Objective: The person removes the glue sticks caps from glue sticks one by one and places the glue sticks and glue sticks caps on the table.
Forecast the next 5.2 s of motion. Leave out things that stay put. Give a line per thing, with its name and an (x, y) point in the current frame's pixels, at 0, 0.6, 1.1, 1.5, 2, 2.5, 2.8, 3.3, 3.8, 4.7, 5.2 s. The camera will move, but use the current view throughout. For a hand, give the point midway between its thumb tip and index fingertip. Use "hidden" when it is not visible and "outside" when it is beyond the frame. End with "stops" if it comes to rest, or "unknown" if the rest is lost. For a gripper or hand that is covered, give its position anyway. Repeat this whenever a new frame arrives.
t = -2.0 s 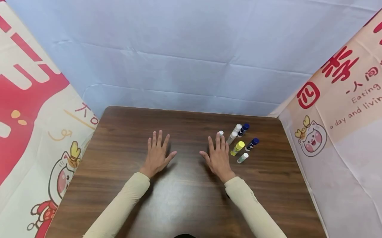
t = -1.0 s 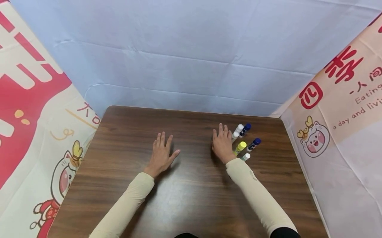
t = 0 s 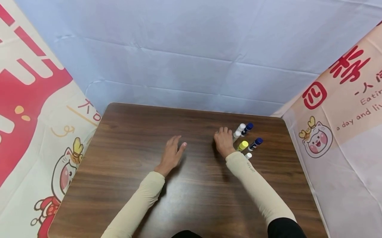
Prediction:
green and white glue stick: hidden hidden hidden (208, 136) (205, 139) (201, 139) (198, 140) (196, 142) (194, 143) (200, 133) (201, 130)
white glue stick cap: hidden hidden (207, 137) (203, 134) (198, 135) (195, 134) (193, 135) (194, 133) (193, 133) (187, 130) (185, 131)
left hand: (188, 139) (193, 141) (195, 140) (196, 139) (197, 136) (198, 133) (197, 134) (198, 132) (198, 132) (193, 130) (191, 132)
right hand: (224, 137) (224, 138) (217, 140) (213, 136) (207, 138) (202, 138) (200, 140) (198, 139) (197, 141) (204, 133) (204, 129)

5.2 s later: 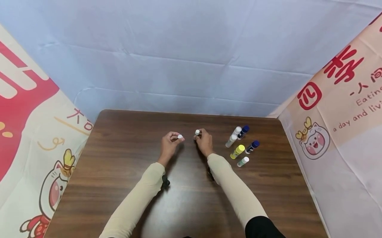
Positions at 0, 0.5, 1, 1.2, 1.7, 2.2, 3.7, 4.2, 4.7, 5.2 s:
yellow glue stick: (236, 154) (236, 154) (236, 154) (236, 154) (236, 154) (236, 154) (236, 154) (236, 152) (229, 150) (213, 149)
yellow glue stick cap: (241, 149) (241, 149) (241, 149) (241, 149) (241, 149) (241, 149) (241, 149) (241, 147) (237, 147) (225, 145)
right hand: (200, 134) (200, 133) (199, 133) (199, 133) (199, 134) (200, 134) (246, 145) (245, 146) (240, 145) (229, 144)

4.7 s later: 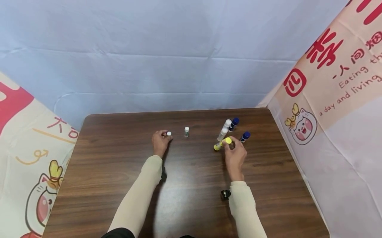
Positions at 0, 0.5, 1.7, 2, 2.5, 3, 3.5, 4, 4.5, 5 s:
yellow glue stick: (220, 145) (205, 145) (186, 148) (185, 148) (181, 145) (170, 141) stops
yellow glue stick cap: (227, 141) (216, 140) (192, 146) (190, 145) (194, 140) (196, 140) (194, 141) (188, 142) stops
left hand: (175, 134) (174, 137) (195, 146) (193, 146) (187, 144) (177, 139) (174, 140) stops
right hand: (231, 139) (220, 139) (199, 142) (197, 142) (198, 139) (200, 138) (198, 139) (192, 141) stops

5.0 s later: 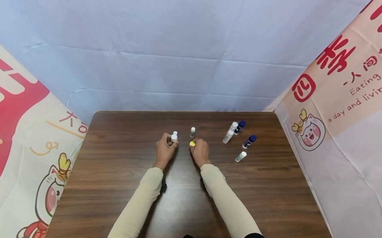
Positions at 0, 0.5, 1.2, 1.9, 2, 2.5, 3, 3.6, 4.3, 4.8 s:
green and white glue stick: (239, 158) (239, 158) (239, 158) (239, 158) (239, 158) (239, 158) (239, 158) (239, 158) (233, 154) (222, 151)
white glue stick cap: (244, 154) (244, 154) (244, 154) (244, 154) (244, 154) (244, 154) (244, 154) (244, 154) (240, 151) (230, 149)
right hand: (196, 144) (196, 143) (196, 143) (209, 138) (214, 138) (239, 143) (248, 151) (248, 153) (245, 150) (234, 147)

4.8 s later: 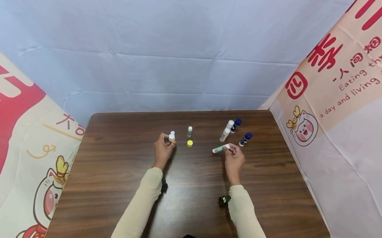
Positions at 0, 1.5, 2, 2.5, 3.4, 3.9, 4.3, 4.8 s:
green and white glue stick: (219, 149) (197, 147) (191, 149) (185, 151) (182, 154) (181, 154) stops
white glue stick cap: (227, 147) (206, 145) (200, 146) (191, 148) (186, 151) stops
left hand: (177, 140) (176, 141) (182, 148) (190, 151) (187, 152) stops
right hand: (231, 145) (210, 143) (204, 143) (194, 146) (191, 149) stops

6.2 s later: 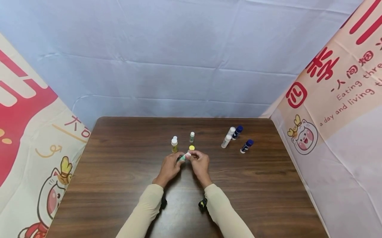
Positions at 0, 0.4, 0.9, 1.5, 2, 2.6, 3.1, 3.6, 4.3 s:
green and white glue stick: (182, 159) (182, 158) (183, 158) (181, 165) (186, 166) (185, 169) (175, 159) stops
left hand: (189, 158) (189, 157) (190, 157) (188, 162) (192, 160) (190, 166) (180, 158) stops
right hand: (192, 153) (191, 152) (192, 152) (190, 156) (190, 153) (197, 151) (196, 153) (196, 158) (196, 160)

